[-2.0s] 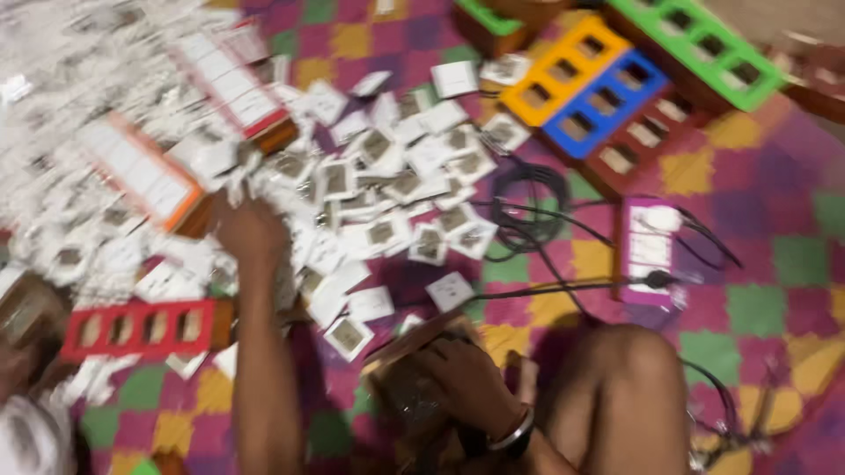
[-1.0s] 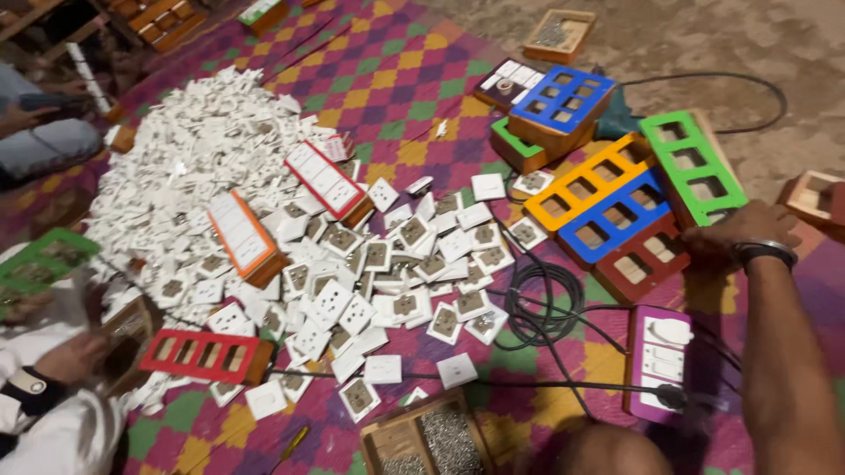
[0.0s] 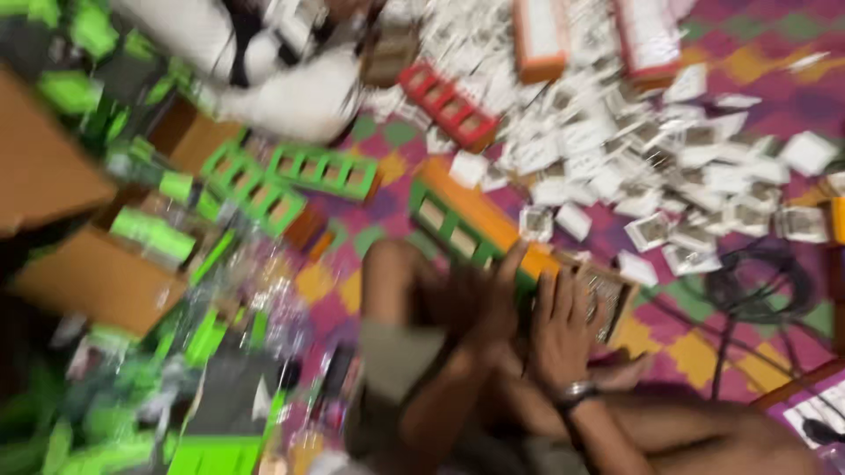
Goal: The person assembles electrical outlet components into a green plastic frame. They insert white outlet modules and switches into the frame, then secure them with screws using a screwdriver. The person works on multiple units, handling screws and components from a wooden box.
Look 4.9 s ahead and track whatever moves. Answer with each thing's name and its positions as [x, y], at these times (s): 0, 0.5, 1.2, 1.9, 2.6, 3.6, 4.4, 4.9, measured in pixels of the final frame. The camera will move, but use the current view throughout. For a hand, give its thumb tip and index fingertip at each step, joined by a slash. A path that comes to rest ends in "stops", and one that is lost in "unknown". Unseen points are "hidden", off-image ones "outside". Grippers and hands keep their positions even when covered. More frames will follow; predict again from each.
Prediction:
green four-slot faceplate: [465, 240] [436, 205] [474, 211] [525, 239] [478, 179] [544, 232] [524, 203] [524, 216]
long wooden switchboard base: [482, 215] [444, 225] [433, 241] stops
wooden two-compartment screw box: [588, 297] [564, 307] [567, 310] [546, 292] stops
white socket module: hidden hidden hidden hidden [564, 222] [527, 267] [488, 249] [494, 249]
left hand: [519, 252]/[510, 243] [417, 236]/[428, 175] [446, 249]/[443, 195] [442, 224]/[482, 236] [423, 198]/[454, 187] [501, 244]/[536, 239] [484, 245]/[501, 234] [485, 235]/[500, 219]
right hand: [526, 310]/[544, 274] [579, 327]/[619, 300] [567, 323]/[596, 305] [647, 265]/[618, 256] [552, 243]/[593, 213] [510, 284]/[550, 264] [537, 297]/[547, 290] [519, 295]/[524, 287]

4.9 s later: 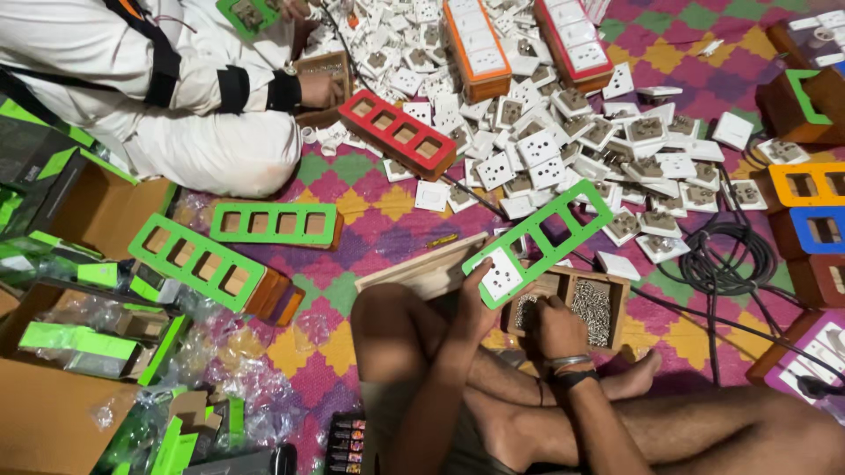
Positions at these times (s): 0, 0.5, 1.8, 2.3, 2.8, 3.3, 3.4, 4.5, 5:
green four-slot faceplate: [539, 244] [537, 243] [585, 271] [576, 288] [567, 305] [612, 304] [615, 307] [576, 272] [588, 275]
white socket module: [499, 274] [500, 275] [525, 302] [534, 309] [544, 317] [554, 326] [556, 329] [533, 299] [544, 300]
left hand: [489, 262]/[498, 240] [489, 262]/[499, 241] [511, 285]/[536, 273] unknown
right hand: [532, 316]/[535, 307] [583, 313]/[583, 302] [545, 314]/[561, 318] unknown

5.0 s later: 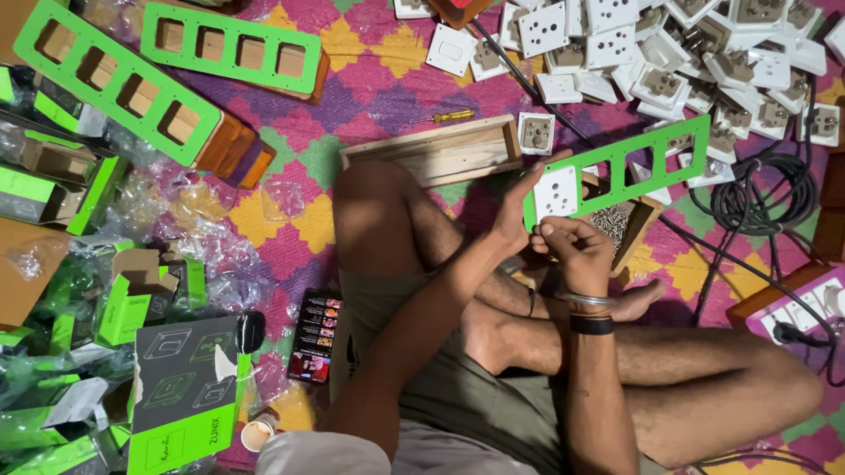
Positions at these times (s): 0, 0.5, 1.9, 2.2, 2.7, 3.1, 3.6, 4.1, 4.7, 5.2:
green four-slot faceplate: [618, 173] [579, 148] [604, 181] [615, 191] [630, 204] [622, 189] [674, 205] [699, 212] [683, 202] [608, 112]
white socket module: [556, 193] [526, 181] [546, 200] [552, 207] [568, 204] [550, 207] [566, 221] [599, 226] [597, 249] [535, 176]
left hand: [538, 166]/[571, 157] [514, 162]/[531, 141] [527, 166]/[564, 158] [536, 176]/[572, 166] [549, 189]/[584, 187] [526, 173]/[570, 166] [542, 205]/[557, 193] [570, 292]/[618, 245] [569, 260]/[617, 233] [523, 194]/[535, 174]
right hand: [548, 228]/[546, 221] [598, 231]/[604, 228] [614, 229]/[624, 217] [588, 221]/[584, 215] [557, 211]/[565, 213] [623, 215]/[618, 230] [655, 222]/[661, 224] [681, 221]/[684, 223] [682, 198]/[684, 210] [609, 210]/[611, 205]

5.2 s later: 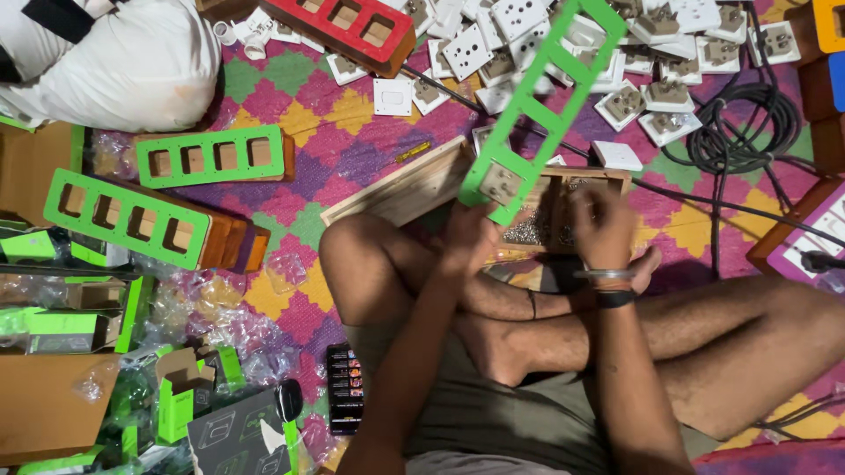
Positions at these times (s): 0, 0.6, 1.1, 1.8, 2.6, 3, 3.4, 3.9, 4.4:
green four-slot faceplate: [544, 106] [514, 122] [514, 122] [543, 130] [529, 141] [534, 139] [528, 140] stops
left hand: [494, 203]/[500, 181] [483, 191]/[489, 171] [484, 193]/[486, 167] [501, 214]/[508, 189] [498, 213]/[502, 193] [503, 215]/[509, 196] [495, 214]/[503, 195] [494, 212]/[500, 188] [494, 210]/[500, 187]
right hand: [576, 193]/[578, 188] [510, 219]/[516, 214] [523, 203]/[521, 202] [545, 192]/[540, 192] [533, 193]/[533, 191] [535, 191]/[535, 187] [530, 197]/[533, 191] [527, 204]/[532, 187] [529, 220]/[526, 202]

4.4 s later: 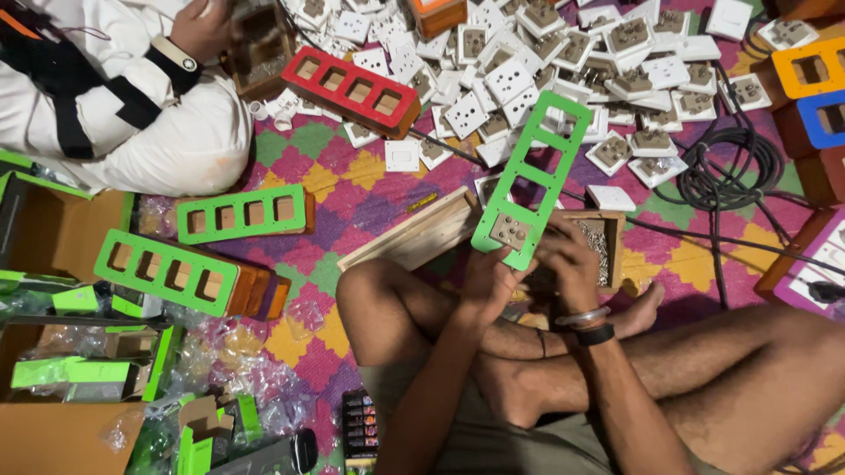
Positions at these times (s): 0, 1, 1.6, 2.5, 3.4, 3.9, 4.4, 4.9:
green four-slot faceplate: [532, 178] [526, 167] [522, 173] [516, 170] [595, 218] [592, 217] [589, 216] [598, 217]
white socket module: [508, 231] [512, 225] [512, 227] [504, 224] [550, 264] [551, 264] [548, 264] [554, 268]
left hand: [509, 247]/[514, 225] [514, 244]/[508, 219] [515, 246]/[508, 225] [507, 245]/[500, 219] [544, 282]/[544, 241] [545, 282]/[547, 238] [551, 277]/[550, 230] [550, 288]/[551, 245]
right hand: [543, 255]/[540, 239] [539, 249]/[533, 250] [531, 246]/[527, 246] [541, 260]/[539, 255] [568, 240]/[566, 236] [563, 245]/[561, 242] [563, 243]/[568, 240] [576, 234]/[581, 239]

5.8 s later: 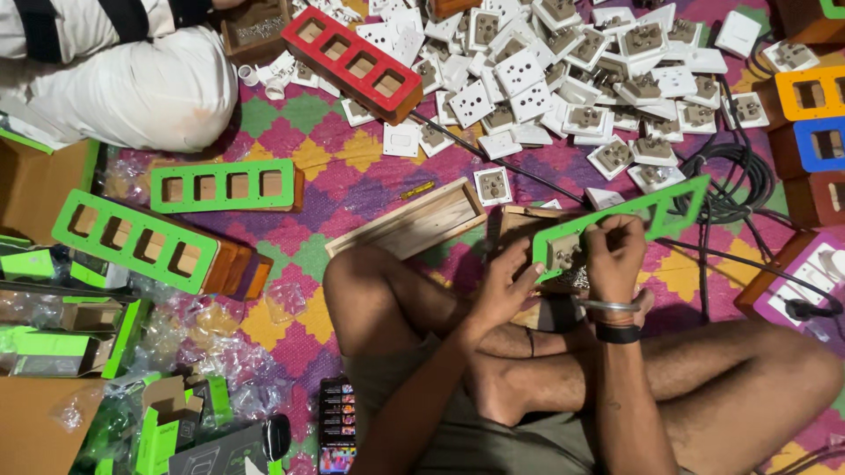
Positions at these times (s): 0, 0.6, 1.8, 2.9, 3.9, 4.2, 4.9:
green four-slot faceplate: [621, 224] [555, 183] [612, 240] [604, 231] [615, 232] [630, 216] [423, 130]
white socket module: [564, 251] [516, 221] [559, 263] [555, 257] [563, 265] [556, 248] [427, 208]
left hand: [541, 265]/[529, 236] [504, 246]/[487, 223] [540, 274]/[533, 242] [536, 274]/[534, 242] [545, 279]/[541, 249] [526, 276]/[542, 258] [459, 207]/[418, 186]
right hand: [591, 226]/[605, 226] [564, 239]/[570, 237] [551, 248]/[552, 239] [545, 250]/[553, 244] [586, 237]/[597, 240] [628, 230]/[620, 245] [579, 136]/[599, 109]

